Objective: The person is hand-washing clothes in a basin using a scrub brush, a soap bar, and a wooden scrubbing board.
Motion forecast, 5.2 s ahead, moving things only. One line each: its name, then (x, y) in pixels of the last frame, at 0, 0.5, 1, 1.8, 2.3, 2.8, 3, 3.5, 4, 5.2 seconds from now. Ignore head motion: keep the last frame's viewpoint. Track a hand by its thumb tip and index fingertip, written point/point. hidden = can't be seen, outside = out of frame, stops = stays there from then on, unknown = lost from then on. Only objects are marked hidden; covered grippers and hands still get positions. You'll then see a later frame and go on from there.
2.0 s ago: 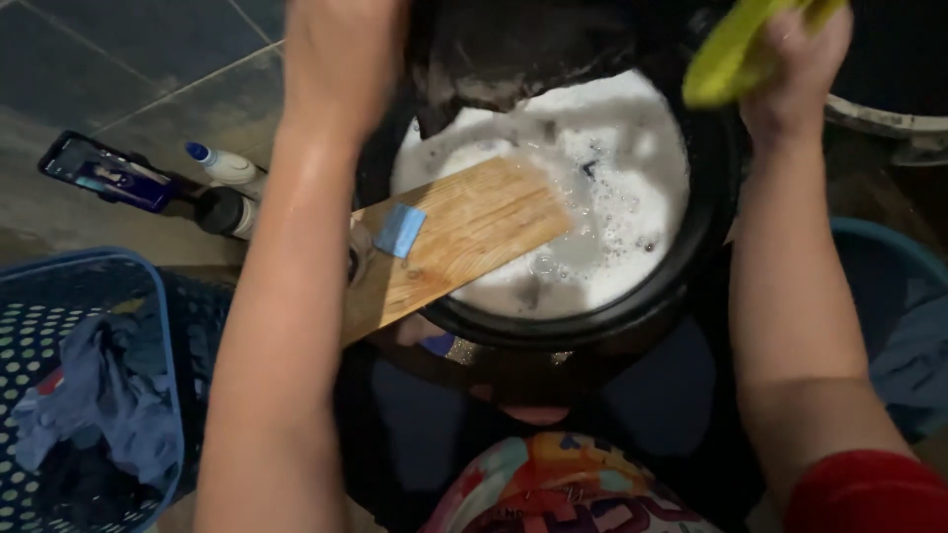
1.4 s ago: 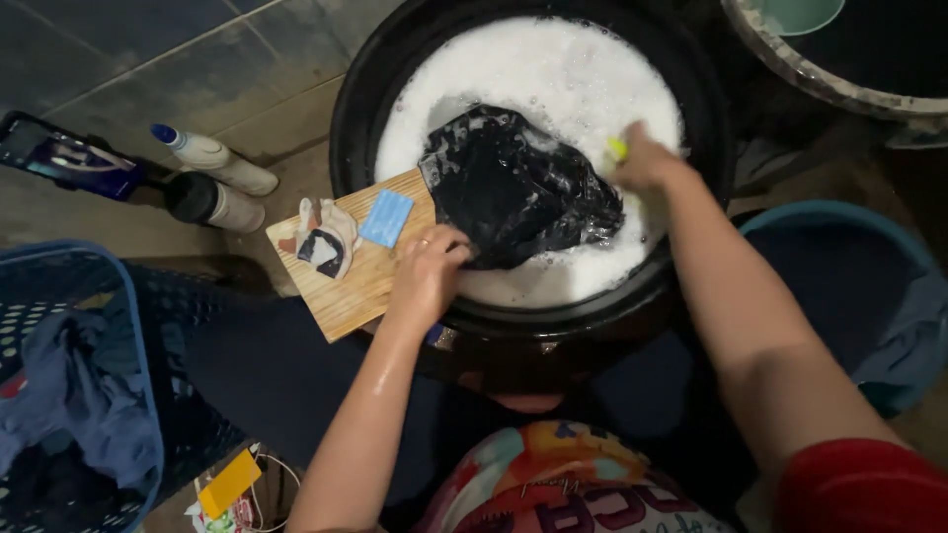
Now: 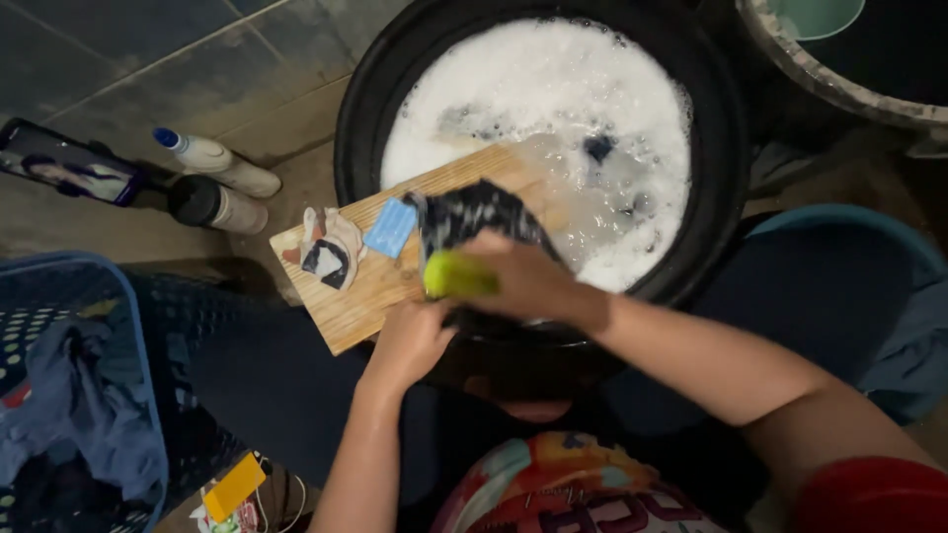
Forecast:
yellow-green scrub brush: (461, 275) (507, 172) (524, 204) (570, 182) (567, 151) (548, 173) (464, 275) (655, 156) stops
black garment: (477, 230) (489, 256) (481, 260) (504, 167) (501, 186) (480, 211) (505, 193) (509, 198) (524, 226) (619, 186)
left hand: (455, 328)/(458, 304) (448, 321)/(443, 300) (440, 331)/(447, 311) (494, 228)/(480, 210) (455, 258)/(451, 257) (409, 298)/(409, 293) (415, 296)/(412, 288) (486, 233)/(495, 211) (509, 198)/(524, 184) (599, 236)/(578, 210)
right hand: (468, 284)/(459, 234) (483, 218)/(497, 180) (510, 209)/(523, 183) (560, 192)/(567, 138) (551, 176)/(575, 135) (519, 207)/(533, 174) (476, 278)/(469, 254) (556, 216)/(532, 181) (488, 266)/(496, 243) (655, 185)/(644, 161)

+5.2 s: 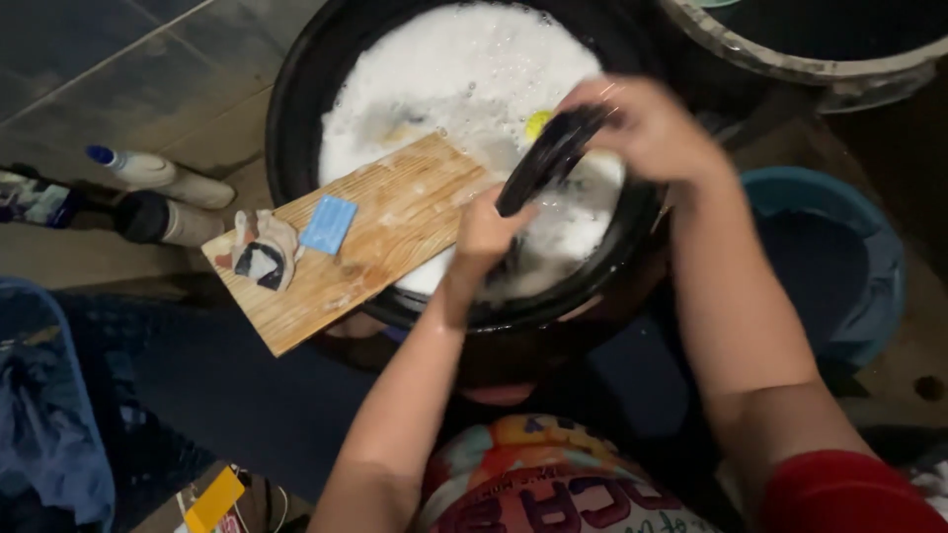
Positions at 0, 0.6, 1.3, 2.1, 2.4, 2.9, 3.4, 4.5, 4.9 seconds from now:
black garment: (550, 155) (539, 142) (581, 134) hidden hidden hidden hidden hidden hidden
navy blue underwear: hidden hidden hidden hidden hidden (487, 246) (449, 195) (494, 188) (469, 161)
left hand: (540, 209)/(519, 184) (498, 146)/(510, 127) (596, 99)/(608, 93) (734, 212)/(730, 175) (542, 257)/(542, 242) (495, 251)/(498, 238) (367, 181)/(355, 148) (438, 174)/(410, 121) (481, 191)/(425, 132)
right hand: (579, 151)/(564, 127) (563, 162)/(557, 115) (564, 195)/(558, 159) (809, 199)/(828, 143) (596, 220)/(590, 210) (509, 261)/(495, 259) (507, 181)/(491, 171) (533, 115)/(528, 129) (476, 182)/(477, 115)

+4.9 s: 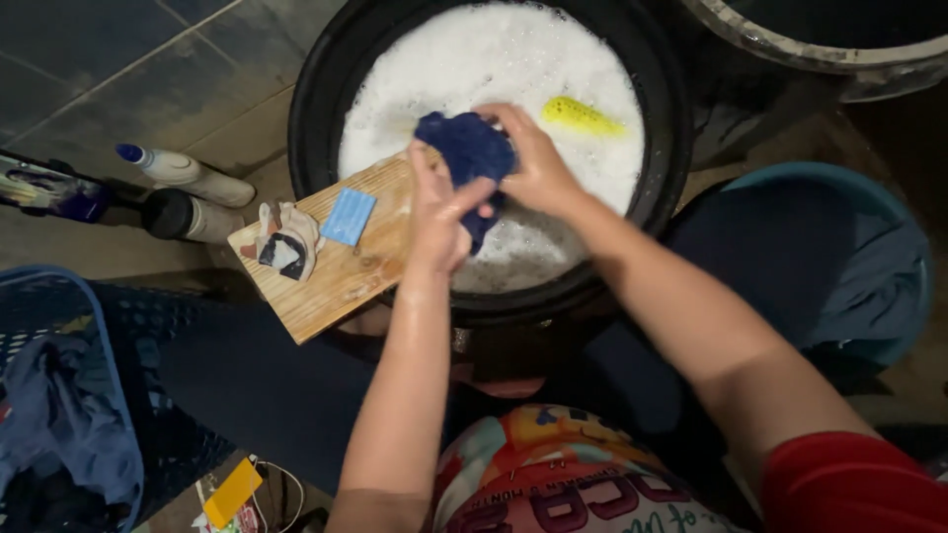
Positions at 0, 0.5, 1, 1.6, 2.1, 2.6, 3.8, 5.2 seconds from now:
yellow-green scrub brush: (582, 117) (582, 117) (582, 117) (563, 113) (541, 110) (446, 203) (577, 129) (461, 191)
navy blue underwear: (471, 155) (479, 182) (469, 89) (462, 192) (468, 189) (470, 160) (471, 182) (470, 168)
left hand: (483, 185)/(426, 125) (406, 179)/(376, 134) (373, 108)/(402, 77) (421, 263)/(424, 253) (459, 245)/(438, 191) (458, 239)/(423, 196) (461, 244)/(421, 196) (448, 248)/(416, 203)
right hand: (478, 177)/(480, 109) (557, 161)/(522, 119) (547, 113)/(505, 49) (571, 143)/(584, 87) (525, 145)/(550, 120) (454, 217)/(456, 174) (561, 142)/(592, 105) (458, 215)/(471, 166)

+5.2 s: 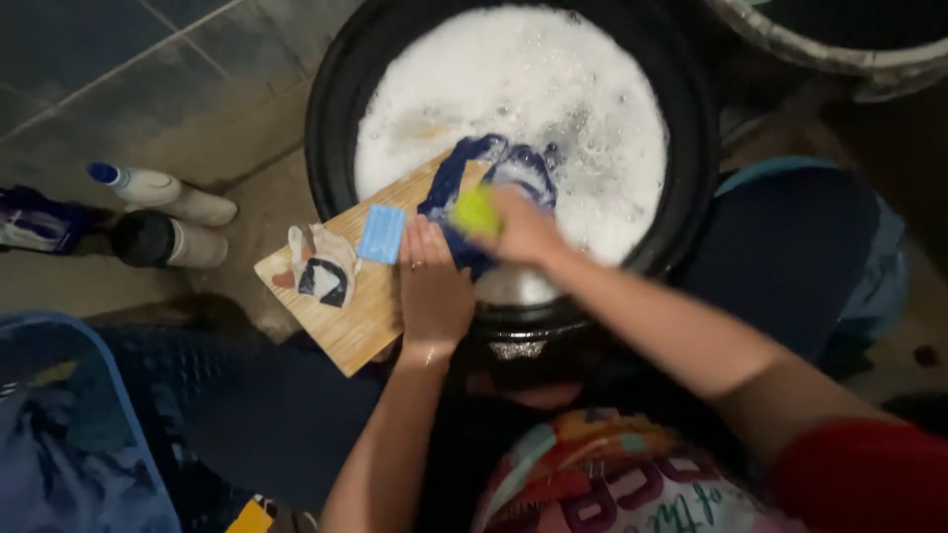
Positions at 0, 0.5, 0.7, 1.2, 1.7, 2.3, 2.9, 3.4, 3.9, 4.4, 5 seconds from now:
yellow-green scrub brush: (477, 213) (501, 184) (527, 181) (483, 248) (537, 259) (535, 274) (597, 145) (515, 179) (480, 227) (503, 191) (462, 171)
navy blue underwear: (486, 190) (479, 217) (480, 213) (493, 199) (498, 196) (477, 171) (499, 188) (473, 207) (482, 188) (468, 214) (477, 236)
left hand: (467, 271)/(433, 228) (471, 275)/(436, 228) (468, 274)/(433, 229) (467, 273)/(430, 226) (477, 191)/(474, 190) (446, 99)/(445, 85) (458, 246)/(440, 224) (449, 269)/(423, 239) (449, 262)/(425, 232) (451, 272)/(421, 226) (457, 283)/(419, 233)
right hand: (475, 238)/(485, 187) (488, 209)/(503, 170) (501, 211)/(519, 190) (478, 267)/(499, 213) (542, 280)/(515, 244) (545, 292)/(501, 258) (577, 162)/(583, 128) (498, 213)/(518, 182) (483, 250)/(486, 212) (487, 232)/(497, 194) (457, 216)/(469, 164)

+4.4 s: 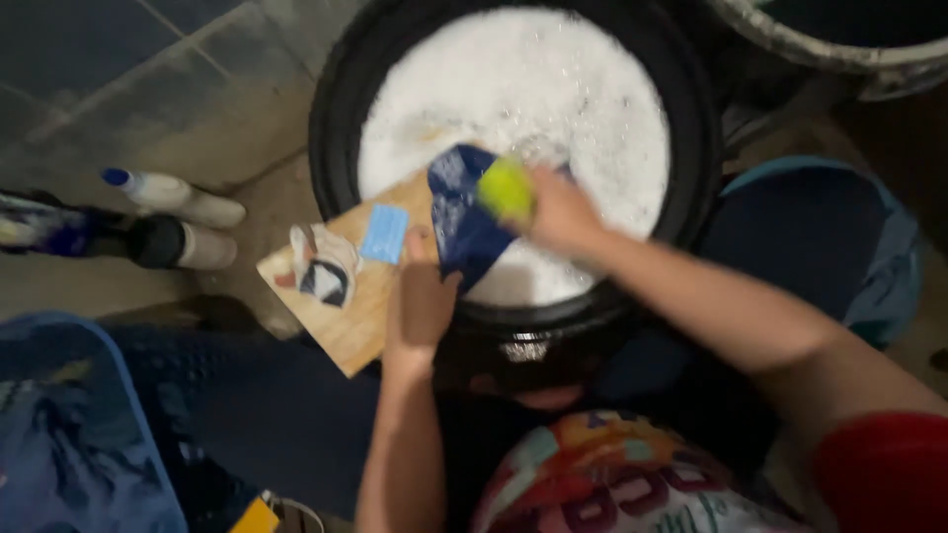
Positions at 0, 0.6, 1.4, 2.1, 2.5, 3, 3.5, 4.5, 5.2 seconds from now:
yellow-green scrub brush: (507, 191) (465, 171) (481, 228) (577, 199) (573, 228) (575, 122) (572, 174) (489, 247) (604, 128)
navy blue underwear: (471, 215) (480, 237) (482, 185) (495, 196) (486, 201) (485, 39) (485, 185) (506, 177) (506, 182)
left hand: (454, 274)/(424, 227) (460, 284)/(422, 234) (449, 261)/(417, 214) (467, 184)/(455, 162) (443, 130)/(439, 124) (381, 111)/(400, 93) (465, 268)/(464, 267) (483, 283)/(468, 282) (476, 219)/(470, 211)
right hand: (491, 233)/(501, 194) (460, 217)/(472, 164) (482, 247)/(501, 209) (582, 219)/(567, 178) (586, 247)/(562, 216) (597, 161)/(586, 96) (580, 188)/(574, 141) (510, 213)/(510, 159) (600, 126)/(605, 109)

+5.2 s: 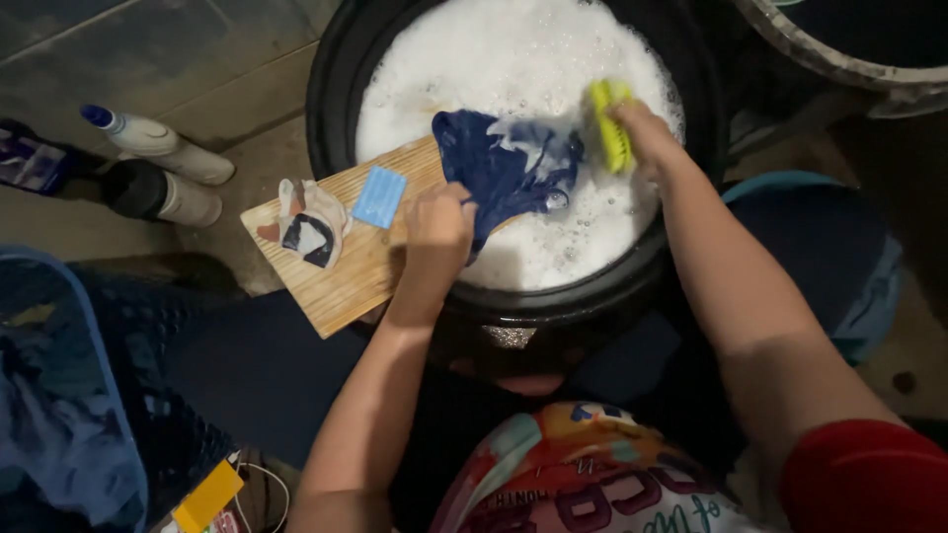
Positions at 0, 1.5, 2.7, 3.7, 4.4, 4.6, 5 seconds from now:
yellow-green scrub brush: (609, 126) (509, 163) (484, 209) (572, 187) (609, 34) (623, 50) (449, 248)
navy blue underwear: (504, 167) (472, 201) (439, 224) (464, 215) (455, 117) (459, 87) (466, 172)
left hand: (470, 201)/(464, 193) (425, 252)/(415, 255) (402, 304)/(391, 270) (398, 280)/(401, 259) (353, 118)/(356, 101) (392, 160)/(392, 139) (423, 267)/(406, 244)
right hand: (604, 123)/(612, 107) (502, 193)/(517, 147) (486, 215)/(525, 190) (551, 194)/(575, 163) (633, 22)/(587, 15) (640, 51)/(596, 35) (459, 270)/(461, 213)

